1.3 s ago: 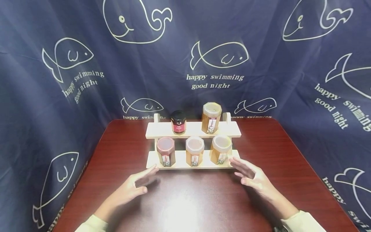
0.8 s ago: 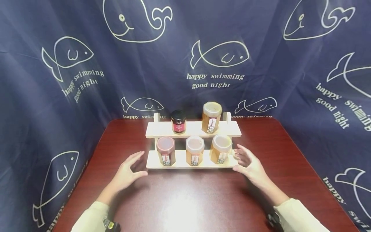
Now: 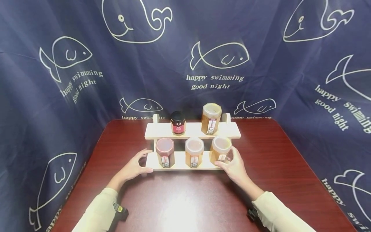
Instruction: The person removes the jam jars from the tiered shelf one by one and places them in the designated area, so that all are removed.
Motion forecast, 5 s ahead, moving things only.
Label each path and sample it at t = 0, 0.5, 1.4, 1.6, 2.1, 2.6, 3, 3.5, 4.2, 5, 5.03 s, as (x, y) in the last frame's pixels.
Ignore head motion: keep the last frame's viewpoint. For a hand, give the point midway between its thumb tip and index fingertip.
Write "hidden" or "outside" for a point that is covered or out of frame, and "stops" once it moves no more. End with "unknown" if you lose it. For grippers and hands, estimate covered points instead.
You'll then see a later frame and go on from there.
yellow jam jar with clear lid: (220, 150) (220, 151) (235, 142) (244, 141) (259, 140) (250, 137) (247, 136) stops
right hand: (224, 154) (223, 153) (238, 145) (248, 144) (261, 140) (252, 137) (250, 138) (248, 138) (255, 138) (240, 123) (238, 123)

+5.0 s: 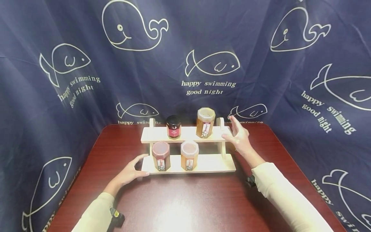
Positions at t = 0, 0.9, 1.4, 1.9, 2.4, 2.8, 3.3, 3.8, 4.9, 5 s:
amber jam jar with yellowish lid: (205, 122) (205, 122) (206, 122) (216, 121) (236, 122) (251, 132) (248, 146) (245, 154) stops
right hand: (231, 126) (207, 122) (207, 122) (217, 122) (237, 123) (253, 133) (252, 146) (249, 155) (257, 148) (258, 146)

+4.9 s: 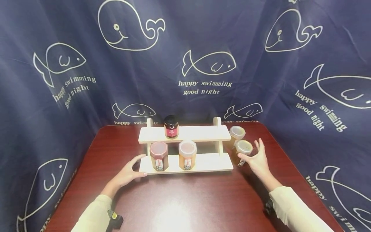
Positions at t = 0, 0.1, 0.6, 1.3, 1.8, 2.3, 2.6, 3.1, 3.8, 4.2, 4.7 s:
orange jam jar with pale lid: (187, 155) (187, 155) (187, 155) (186, 154) (187, 154) (191, 153) (196, 149) (212, 131) (260, 120) (263, 125) (259, 134)
right hand: (253, 146) (254, 144) (214, 155) (189, 155) (189, 155) (192, 153) (197, 148) (215, 131) (264, 119) (266, 125) (262, 135)

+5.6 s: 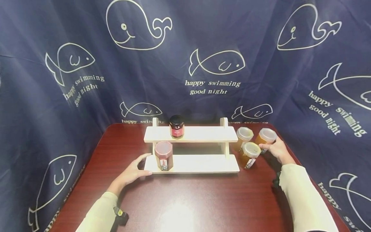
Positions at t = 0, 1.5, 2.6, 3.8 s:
small black-lidded jar with pink label: (177, 127) (177, 127) (177, 125) (223, 124)
right hand: (267, 142) (193, 127) (178, 128) (225, 129)

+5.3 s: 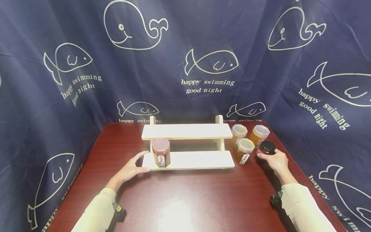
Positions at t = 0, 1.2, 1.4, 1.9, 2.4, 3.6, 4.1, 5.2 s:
dark red jam jar: (162, 153) (162, 153) (162, 153) (162, 153) (162, 153) (166, 152) (185, 152) (250, 162)
right hand: (267, 154) (271, 149) (273, 139) (213, 144) (175, 154) (167, 153) (186, 155) (252, 166)

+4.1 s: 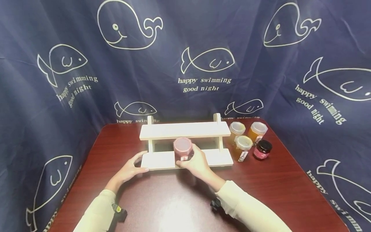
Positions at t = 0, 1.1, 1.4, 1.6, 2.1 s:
dark red jam jar: (183, 151) (248, 159) (261, 163) (272, 163) (285, 154)
right hand: (184, 154) (250, 163) (263, 167) (275, 169) (288, 160)

